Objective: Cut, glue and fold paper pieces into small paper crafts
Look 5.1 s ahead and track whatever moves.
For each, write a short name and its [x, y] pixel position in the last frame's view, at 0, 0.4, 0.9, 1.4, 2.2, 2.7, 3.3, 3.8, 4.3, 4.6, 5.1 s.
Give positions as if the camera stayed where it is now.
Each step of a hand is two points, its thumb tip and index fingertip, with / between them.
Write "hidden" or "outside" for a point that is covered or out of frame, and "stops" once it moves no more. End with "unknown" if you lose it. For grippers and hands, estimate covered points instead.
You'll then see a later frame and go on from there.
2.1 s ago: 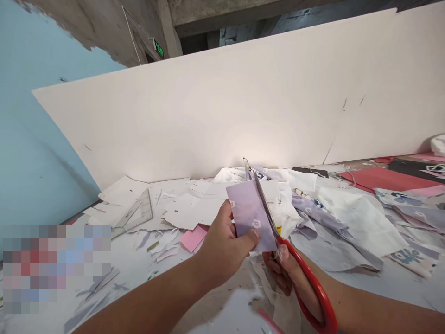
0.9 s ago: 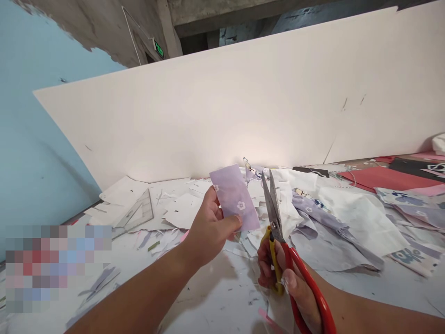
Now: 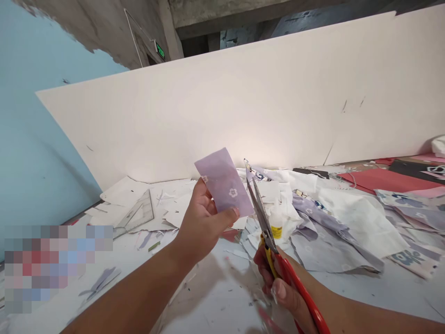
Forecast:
purple flower-patterned paper piece: [225, 184] [229, 193] [257, 250] [262, 219] [260, 213] [256, 218] [230, 192] [228, 189] [232, 189] [236, 192] [238, 195]
scissors with red and yellow handles: [271, 245] [274, 239] [316, 211] [333, 204] [337, 212] [324, 216] [277, 238] [268, 242] [271, 240] [273, 246] [273, 245]
left hand: [237, 209]/[222, 183] [232, 212]/[233, 192] [252, 259]/[272, 241] [248, 240]/[259, 214] [256, 222]/[253, 215] [265, 229]/[258, 221] [234, 200]/[225, 181] [228, 196]/[223, 181] [233, 197]/[227, 184] [239, 200]/[231, 187] [242, 203]/[234, 190]
right hand: [273, 280]/[261, 274] [278, 265]/[263, 270] [281, 225]/[281, 226] [282, 213]/[295, 210] [278, 221]/[296, 221] [274, 230]/[288, 229] [267, 252]/[257, 257] [253, 269]/[258, 258] [281, 258]/[260, 265] [275, 256]/[259, 265] [274, 255]/[264, 271]

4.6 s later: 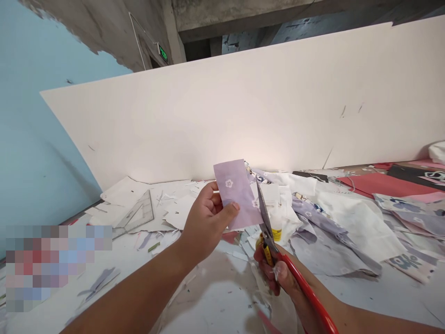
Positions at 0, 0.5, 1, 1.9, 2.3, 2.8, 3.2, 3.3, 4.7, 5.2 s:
purple flower-patterned paper piece: [237, 194] [240, 197] [242, 198] [242, 200] [241, 200] [242, 211] [250, 246] [250, 244] [220, 186] [224, 188]
scissors with red and yellow handles: [273, 248] [273, 247] [273, 245] [271, 243] [270, 242] [286, 224] [285, 221] [283, 221] [259, 232] [261, 239]
left hand: [241, 202]/[232, 189] [243, 205]/[235, 192] [243, 207]/[236, 194] [244, 209]/[237, 194] [244, 208]/[237, 194] [238, 221]/[243, 204] [239, 226]/[236, 199] [239, 220]/[235, 198] [222, 188]/[220, 179] [227, 190]/[223, 179]
right hand: [276, 257]/[259, 267] [274, 256]/[264, 273] [269, 249]/[264, 273] unknown

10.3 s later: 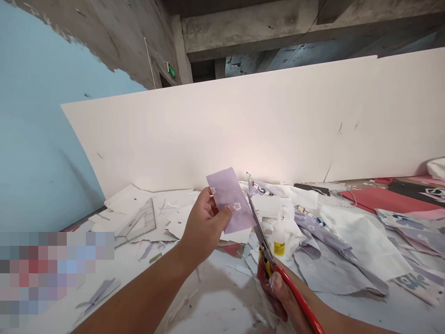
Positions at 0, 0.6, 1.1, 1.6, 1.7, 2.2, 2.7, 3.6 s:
purple flower-patterned paper piece: [230, 200] [231, 202] [231, 201] [228, 197] [227, 195] [231, 193] [224, 186] [245, 219]
scissors with red and yellow handles: [268, 254] [268, 255] [269, 249] [269, 250] [269, 249] [272, 245] [271, 255] [316, 234]
left hand: [233, 202]/[228, 192] [235, 205]/[230, 195] [235, 203]/[229, 194] [232, 202]/[226, 192] [230, 202]/[224, 193] [234, 212]/[227, 191] [226, 201]/[218, 186] [262, 230]/[257, 224]
right hand: [268, 267]/[260, 282] [266, 263]/[272, 291] [268, 255]/[273, 285] [276, 260]/[271, 291] [278, 261]/[265, 287] [274, 250]/[274, 284] [281, 284]/[261, 287] [278, 243]/[282, 244]

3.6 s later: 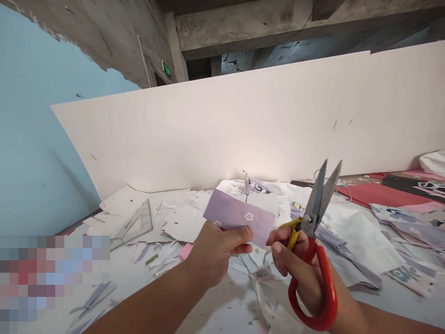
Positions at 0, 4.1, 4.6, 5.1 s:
purple flower-patterned paper piece: [239, 218] [223, 214] stops
scissors with red and yellow handles: [309, 231] hidden hidden [265, 256]
left hand: [256, 229]/[251, 223] [239, 214]/[246, 232] stops

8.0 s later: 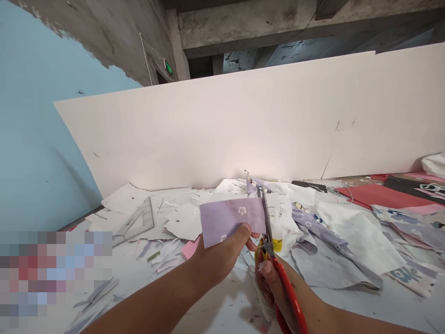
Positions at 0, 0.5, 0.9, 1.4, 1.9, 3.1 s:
purple flower-patterned paper piece: [232, 220] [232, 219] [221, 208] [225, 206] [239, 228] [215, 200]
scissors with red and yellow handles: [270, 249] [270, 249] [272, 247] [275, 247] [275, 249] [256, 267]
left hand: [248, 224]/[255, 246] [246, 223]/[253, 246] [238, 214]/[246, 226] [235, 219]/[229, 232] [237, 228]/[237, 233] [213, 197]/[207, 189]
right hand: [261, 263]/[267, 296] [258, 260]/[266, 304] [265, 261]/[258, 276] [274, 263]/[258, 270] [268, 262]/[261, 276] [258, 291]/[263, 283]

